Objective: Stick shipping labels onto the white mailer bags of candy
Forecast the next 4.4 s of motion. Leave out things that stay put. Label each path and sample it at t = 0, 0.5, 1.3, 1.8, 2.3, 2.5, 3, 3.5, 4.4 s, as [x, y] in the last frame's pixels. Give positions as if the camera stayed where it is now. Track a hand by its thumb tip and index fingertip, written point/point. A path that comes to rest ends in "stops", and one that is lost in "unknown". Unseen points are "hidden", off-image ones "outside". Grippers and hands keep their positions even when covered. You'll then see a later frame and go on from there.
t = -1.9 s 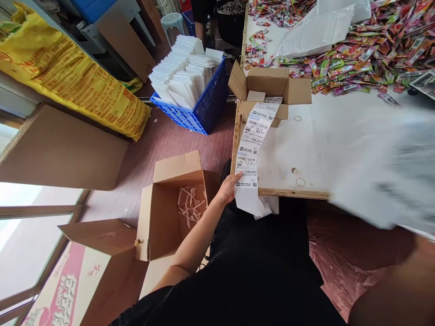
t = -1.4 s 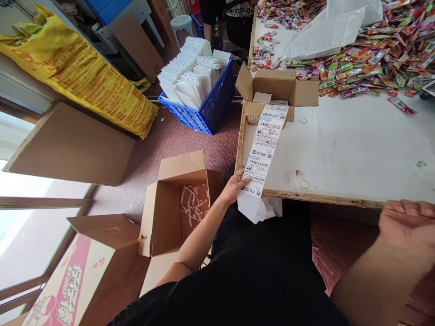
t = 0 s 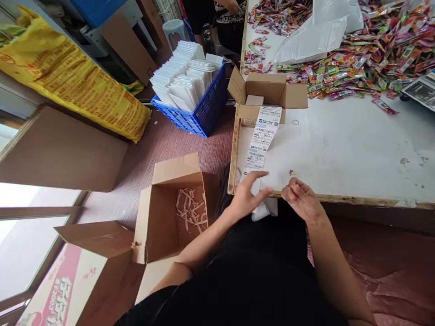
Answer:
white bubble mailer: hidden hidden hidden hidden hidden hidden [417, 150] [389, 126] [312, 167]
rubber band: [287, 188] [276, 190] [273, 195] [267, 198] [261, 190] [267, 189] [269, 190] hidden hidden
left hand: [271, 189]/[268, 176] [281, 195]/[277, 192] [276, 200]/[271, 203] [268, 194]/[268, 196] [264, 194]/[265, 194] [268, 197]/[269, 197] [270, 197]/[271, 199] [244, 170]/[247, 170] [271, 170]/[263, 157]
right hand: [296, 186]/[293, 191] [278, 193]/[280, 191] [276, 194]/[279, 202] [265, 204]/[264, 209] [282, 190]/[260, 187] [285, 176]/[270, 177] [273, 188]/[267, 187] [341, 157]/[354, 153] [358, 176]/[358, 172]

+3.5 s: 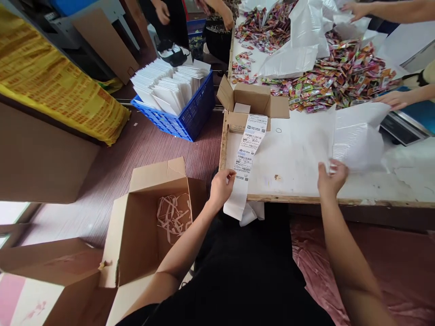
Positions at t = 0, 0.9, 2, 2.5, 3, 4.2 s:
white bubble mailer: [353, 138] [295, 172] [304, 187] [300, 185] [309, 189] [294, 176]
left hand: [232, 176]/[236, 175] [259, 176]/[251, 163] [266, 196]/[262, 202] [260, 192]/[254, 197] [263, 186]/[280, 179] [303, 195]/[297, 171]
right hand: [319, 163]/[328, 160] [332, 180]/[332, 176] [266, 204]/[266, 201] unknown

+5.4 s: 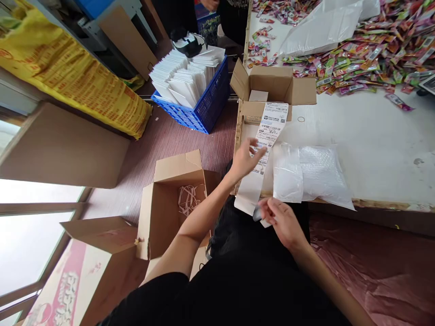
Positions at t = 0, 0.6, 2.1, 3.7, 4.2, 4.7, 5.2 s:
white bubble mailer: [311, 175] [311, 175] [311, 175] [305, 171] [343, 167] hidden hidden
strip of shipping labels: [266, 138] [266, 140] [274, 133] [260, 140] stops
single shipping label: hidden [260, 158] [274, 163] [297, 164] [333, 161] hidden hidden
left hand: [267, 153]/[260, 146] [190, 207]/[181, 203] [262, 181]/[258, 183] [251, 170]/[254, 176] [251, 171]/[254, 174] [253, 175]/[256, 174] [252, 174]/[255, 173]
right hand: [270, 196]/[261, 203] [261, 171]/[262, 171] [283, 184]/[280, 166] [295, 165]/[302, 149] [358, 180]/[364, 174] outside [290, 175]/[291, 171]

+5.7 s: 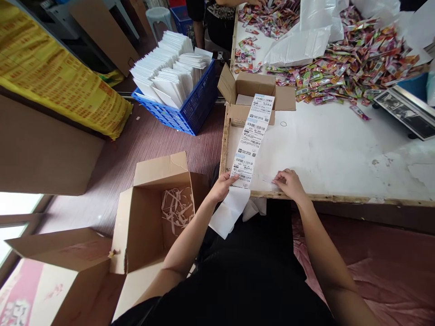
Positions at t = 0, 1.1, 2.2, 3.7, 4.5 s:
right hand: [272, 180]/[276, 182] [280, 176]/[278, 167] [276, 177]/[271, 174] [274, 174]/[275, 169] [355, 155]/[376, 155]

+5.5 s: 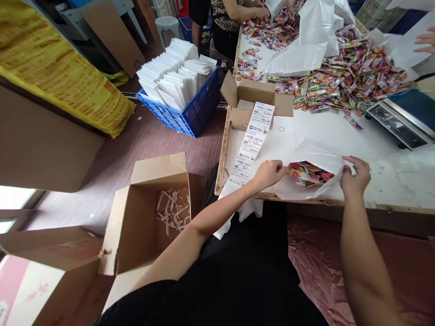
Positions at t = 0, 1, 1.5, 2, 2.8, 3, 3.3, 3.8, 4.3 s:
white bubble mailer: [309, 172] [297, 185] [302, 186] [296, 183] [280, 177] stops
strip of shipping labels: [251, 145] [251, 145] [251, 145] [251, 145] [243, 149] [241, 152] [241, 152] [234, 156] [234, 162]
thin adhesive backing strip: hidden hidden [375, 254] [313, 243] hidden hidden hidden hidden hidden
single shipping label: hidden hidden hidden hidden hidden hidden [228, 183] [219, 186] [223, 202]
left hand: [285, 171]/[279, 174] [262, 188]/[254, 197] [268, 197]/[276, 200] [270, 181]/[265, 181] [224, 150]/[220, 150] [245, 206]/[245, 195] [176, 208]/[173, 205] [217, 199]/[215, 196] [223, 183]/[235, 193]

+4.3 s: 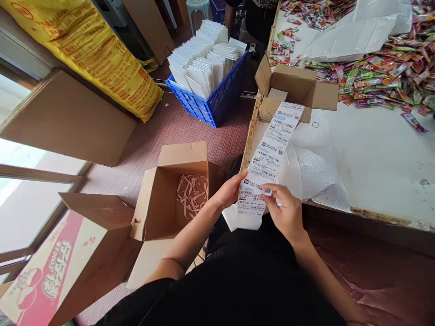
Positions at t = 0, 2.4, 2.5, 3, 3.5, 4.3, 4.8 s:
strip of shipping labels: [270, 154] [282, 144] [282, 145] [280, 147] [280, 146] [288, 152] [285, 151]
left hand: [252, 175]/[262, 187] [270, 183]/[271, 178] [270, 184]/[270, 179] [269, 186]/[269, 178] [270, 187]/[270, 173] [275, 195]/[278, 176] [271, 190]/[271, 175]
right hand: [264, 194]/[262, 189] outside/[432, 206] outside/[413, 194] [357, 182]/[339, 170] [325, 175]/[310, 173] [291, 175]/[295, 166] [306, 182]/[307, 179]

